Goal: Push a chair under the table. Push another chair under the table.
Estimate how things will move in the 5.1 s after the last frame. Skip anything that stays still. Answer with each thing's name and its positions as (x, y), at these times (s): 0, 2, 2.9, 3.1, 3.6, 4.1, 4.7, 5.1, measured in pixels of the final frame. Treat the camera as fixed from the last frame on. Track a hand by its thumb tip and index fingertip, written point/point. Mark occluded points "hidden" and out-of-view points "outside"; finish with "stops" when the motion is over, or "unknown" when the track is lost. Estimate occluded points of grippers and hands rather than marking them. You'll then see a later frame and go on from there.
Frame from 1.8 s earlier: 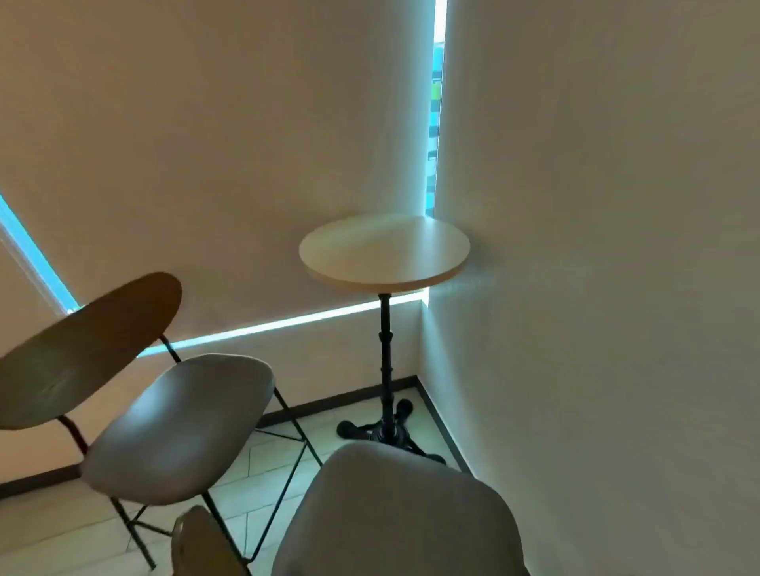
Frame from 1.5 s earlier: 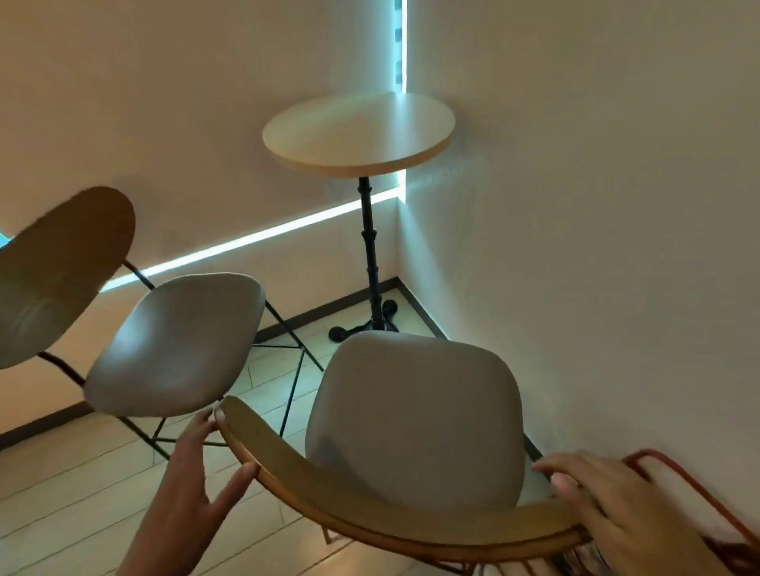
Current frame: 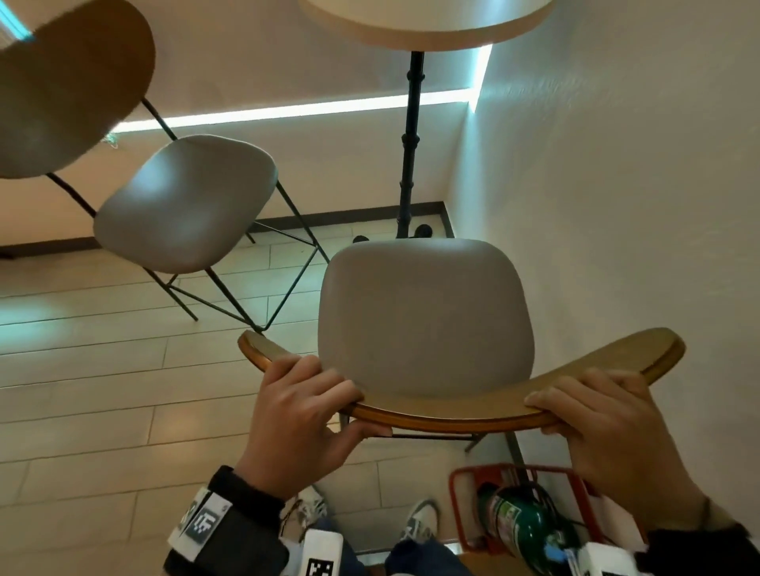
gray bar chair with wooden backrest: (425, 327) (420, 275) stops
gray bar chair with wooden backrest: (184, 202) (184, 202) (184, 202) (184, 202) (184, 202) (184, 202) (169, 197) (182, 203)

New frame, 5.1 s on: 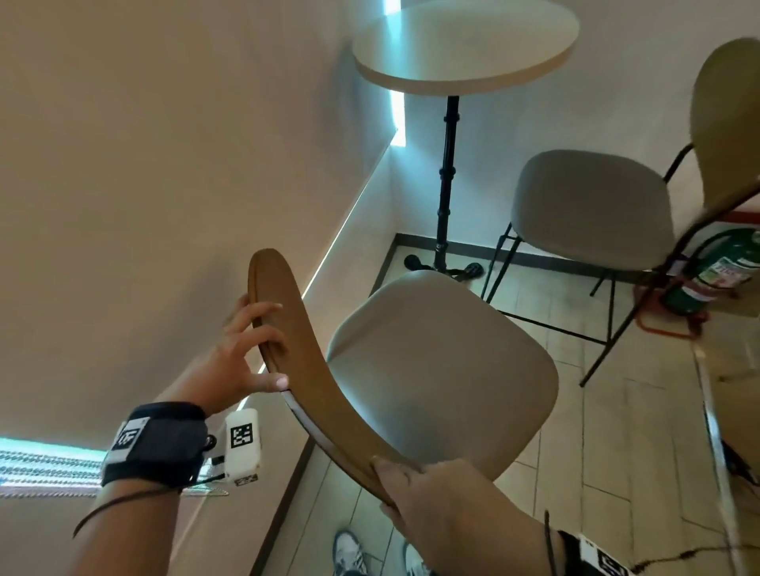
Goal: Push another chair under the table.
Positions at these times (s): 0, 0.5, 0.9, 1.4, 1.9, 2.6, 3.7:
gray bar chair with wooden backrest: (439, 374) (440, 361) (439, 364) (425, 342) (421, 315) (420, 299) (416, 298)
left hand: (291, 381)/(285, 354) (304, 386)/(284, 366) (356, 437)/(327, 421) (346, 394)/(328, 385) (334, 329)/(318, 331) (332, 292)/(318, 298) unknown
right hand: (385, 509)/(388, 480) (419, 507)/(398, 461) (527, 497)/(514, 481) (525, 419)/(514, 421) (495, 356)/(491, 360) (477, 330)/(475, 328) unknown

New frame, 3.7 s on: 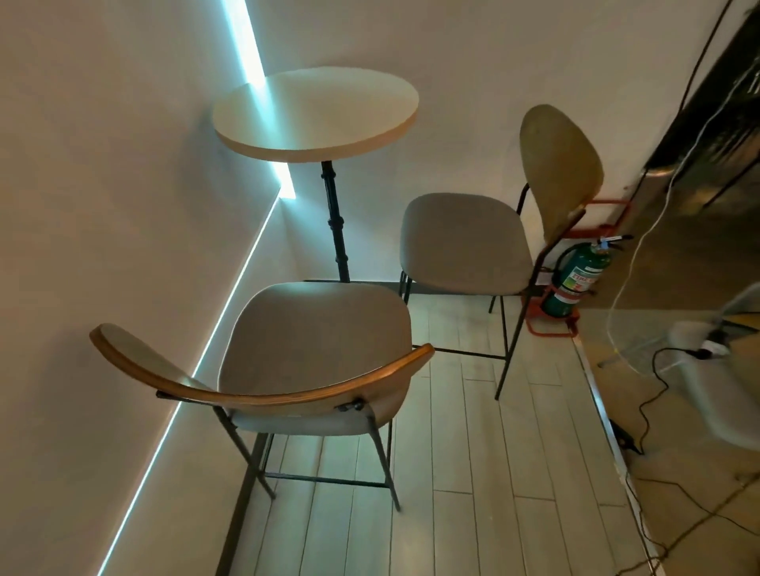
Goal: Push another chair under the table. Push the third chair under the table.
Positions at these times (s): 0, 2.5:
gray bar chair with wooden backrest: (468, 243) (496, 214)

